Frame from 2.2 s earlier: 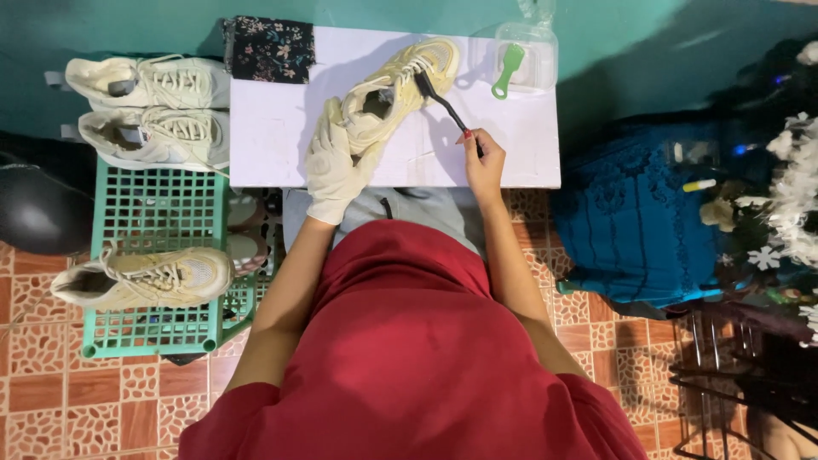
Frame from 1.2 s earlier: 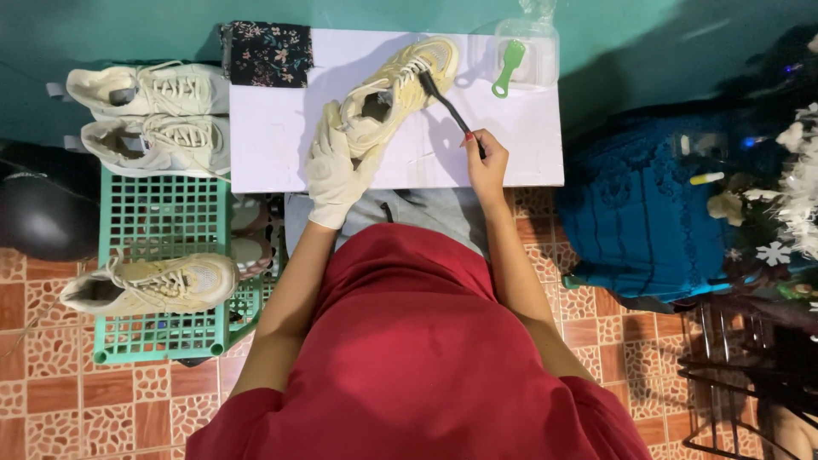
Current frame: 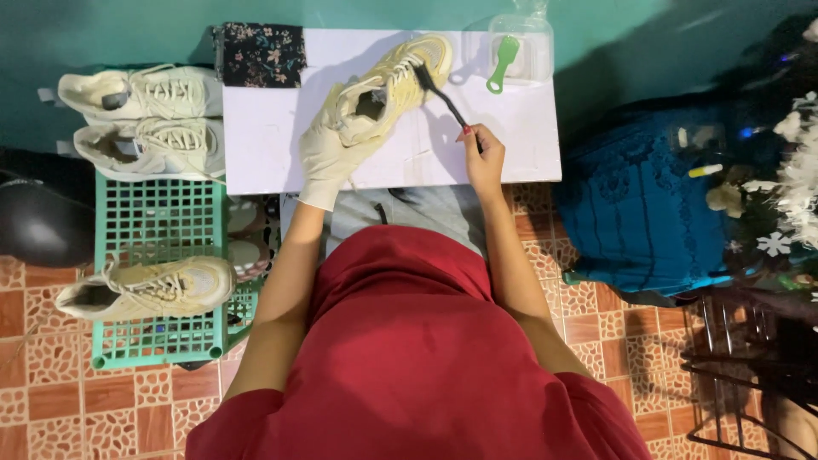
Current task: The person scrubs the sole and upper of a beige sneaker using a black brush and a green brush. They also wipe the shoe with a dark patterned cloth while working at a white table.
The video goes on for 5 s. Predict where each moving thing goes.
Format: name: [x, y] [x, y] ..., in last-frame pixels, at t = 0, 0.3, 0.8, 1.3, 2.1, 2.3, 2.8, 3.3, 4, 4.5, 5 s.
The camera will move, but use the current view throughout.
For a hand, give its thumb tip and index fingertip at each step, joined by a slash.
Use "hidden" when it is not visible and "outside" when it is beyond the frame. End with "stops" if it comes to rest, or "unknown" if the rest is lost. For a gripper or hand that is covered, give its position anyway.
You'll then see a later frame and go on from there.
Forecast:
black long-handled brush: [450, 106] [446, 110] [446, 108] [443, 112] [438, 121] [434, 124] [437, 117] [434, 127] [436, 123] [434, 127] [425, 143]
left hand: [387, 132]/[349, 84] [386, 135]/[351, 89] [387, 131]/[356, 91] [386, 128]/[355, 90] [383, 131]/[353, 93] [393, 144]/[346, 84] [393, 146]/[343, 86] [390, 144]/[349, 85] [393, 136]/[343, 84] [392, 138]/[345, 84] [384, 151]/[338, 92]
right hand: [468, 130]/[459, 142] [465, 132]/[458, 144] [463, 130]/[457, 134] [461, 131]/[453, 139] [458, 134]/[451, 144] [454, 136]/[449, 146] [456, 133]/[448, 136] [453, 136]/[448, 144] [456, 134]/[451, 145] [454, 139]/[451, 148] [443, 146]/[445, 149]

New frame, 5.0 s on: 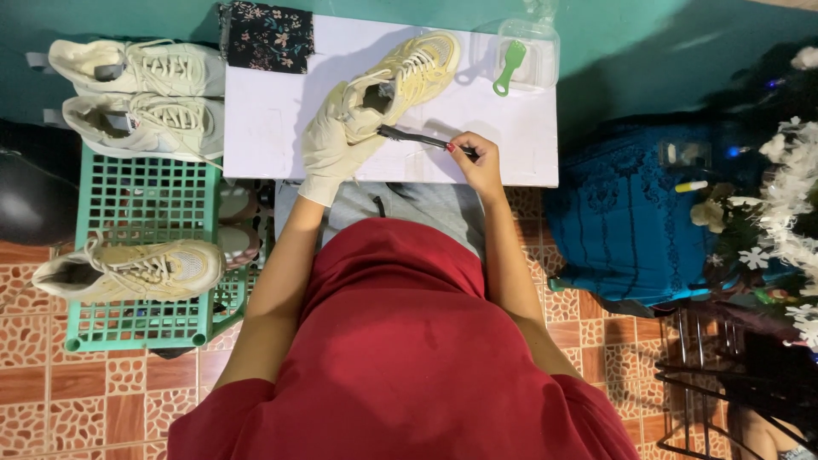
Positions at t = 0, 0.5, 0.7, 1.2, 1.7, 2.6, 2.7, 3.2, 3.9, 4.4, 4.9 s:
left hand: [388, 146]/[346, 84] [386, 135]/[355, 85] [384, 144]/[355, 83] [384, 143]/[356, 87] [384, 139]/[348, 88] [366, 154]/[355, 92] [372, 148]/[356, 94] [391, 138]/[359, 89] [393, 137]/[363, 87] [392, 134]/[359, 91] [387, 139]/[353, 84]

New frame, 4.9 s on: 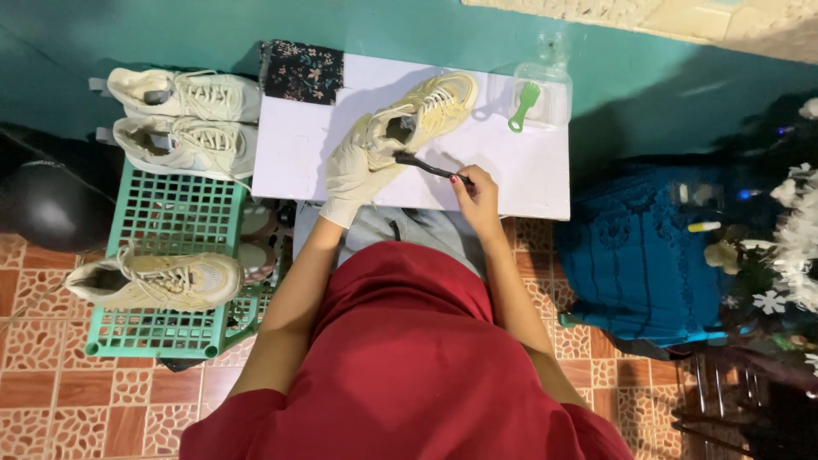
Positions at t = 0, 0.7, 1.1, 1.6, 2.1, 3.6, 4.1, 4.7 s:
left hand: [403, 169]/[375, 120] [411, 174]/[387, 125] [410, 166]/[380, 116] [404, 168]/[372, 117] [412, 170]/[374, 109] [396, 167]/[386, 131] [397, 168]/[381, 122] [412, 170]/[385, 138]

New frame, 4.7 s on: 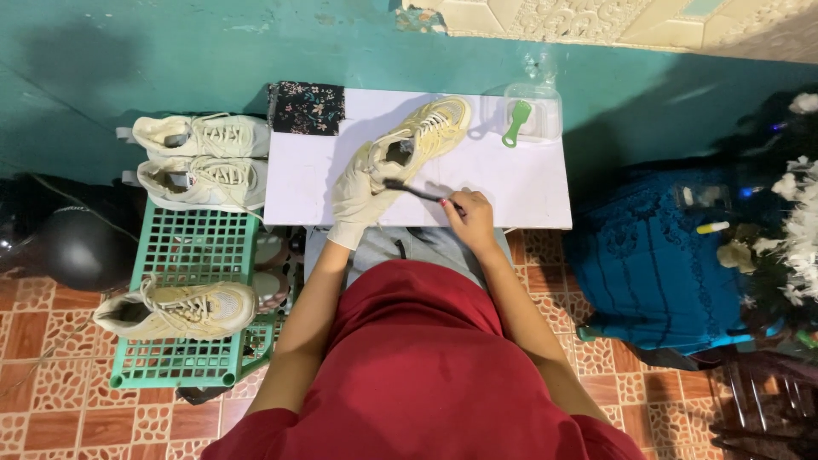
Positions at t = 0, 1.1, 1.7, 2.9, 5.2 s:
beige sneaker: [415, 141] [415, 164] [415, 164] [420, 158] [418, 157]
black long-handled brush: [423, 194] [550, 125] [547, 133] [547, 139] [546, 124]
dark floral cloth: [307, 109] [307, 109] [312, 89] [478, 188] [333, 112]
left hand: [412, 193]/[384, 164] [340, 155]/[320, 120] [311, 102]/[305, 97] [430, 208]/[412, 212] [379, 142]/[389, 155]
right hand: [442, 199]/[447, 205] [547, 163]/[557, 144] [545, 153]/[571, 133] [490, 186]/[519, 158] [554, 147]/[552, 132]

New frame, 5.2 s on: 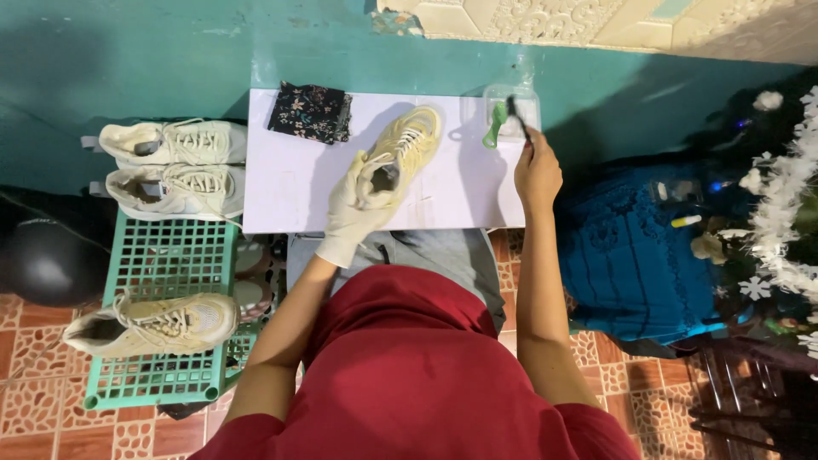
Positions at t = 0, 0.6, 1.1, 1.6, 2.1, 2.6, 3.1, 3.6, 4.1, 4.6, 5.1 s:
black long-handled brush: [521, 124] [518, 136] [449, 167] [460, 174] [461, 167] [463, 161] [462, 167] [465, 165] [466, 166] [461, 167] [467, 158]
left hand: [358, 145]/[367, 157] [384, 196]/[356, 151] [375, 200]/[356, 150] [375, 202]/[355, 151] [375, 201]/[354, 154] [375, 202]/[354, 158] [375, 202]/[351, 155] [375, 203]/[356, 156] [328, 169]/[328, 145] [358, 162]/[355, 155] [328, 157]/[327, 163]
right hand: [530, 146]/[528, 131] [532, 156]/[532, 136] [468, 192]/[462, 170] [480, 189]/[470, 176] [478, 186]/[474, 176] [483, 187]/[475, 166] [482, 186]/[473, 171] [486, 185]/[475, 170] [488, 186]/[477, 170] [484, 188]/[473, 171] [489, 183]/[479, 166]

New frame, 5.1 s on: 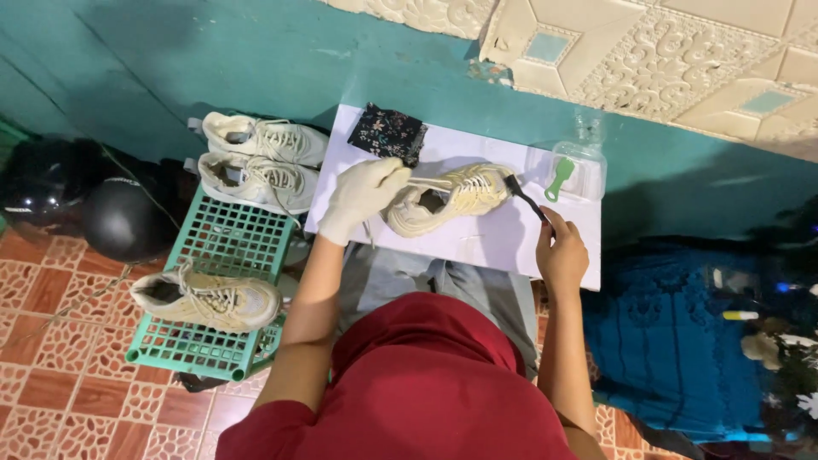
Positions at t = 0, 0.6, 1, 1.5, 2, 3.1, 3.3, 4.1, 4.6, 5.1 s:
beige sneaker: [450, 197] [448, 195] [446, 195] [444, 198] [445, 196] [450, 193] [454, 197] [434, 190] [432, 182] [434, 178]
black long-handled brush: [529, 202] [518, 204] [517, 196] [513, 194] [518, 190] [595, 182] [608, 204] stops
small green brush: [560, 178] [560, 178] [560, 178] [560, 178] [560, 178] [560, 178] [560, 178] [589, 162] [579, 177] [583, 176]
left hand: [406, 174]/[402, 180] [293, 204]/[297, 206] [282, 196]/[285, 201] [292, 174]/[290, 184] [322, 119]/[300, 98] [420, 242]/[401, 189] [430, 246]/[402, 179] [414, 187]/[379, 179] [410, 203]/[386, 190] [399, 190]/[374, 160]
right hand: [546, 230]/[538, 212] [540, 221]/[532, 207] [540, 214]/[532, 201] [535, 210]/[525, 197] [536, 202]/[524, 191] [579, 198]/[590, 187] [550, 180]/[571, 175] [583, 202]/[589, 175] [567, 216]/[576, 189] [565, 218]/[575, 190]

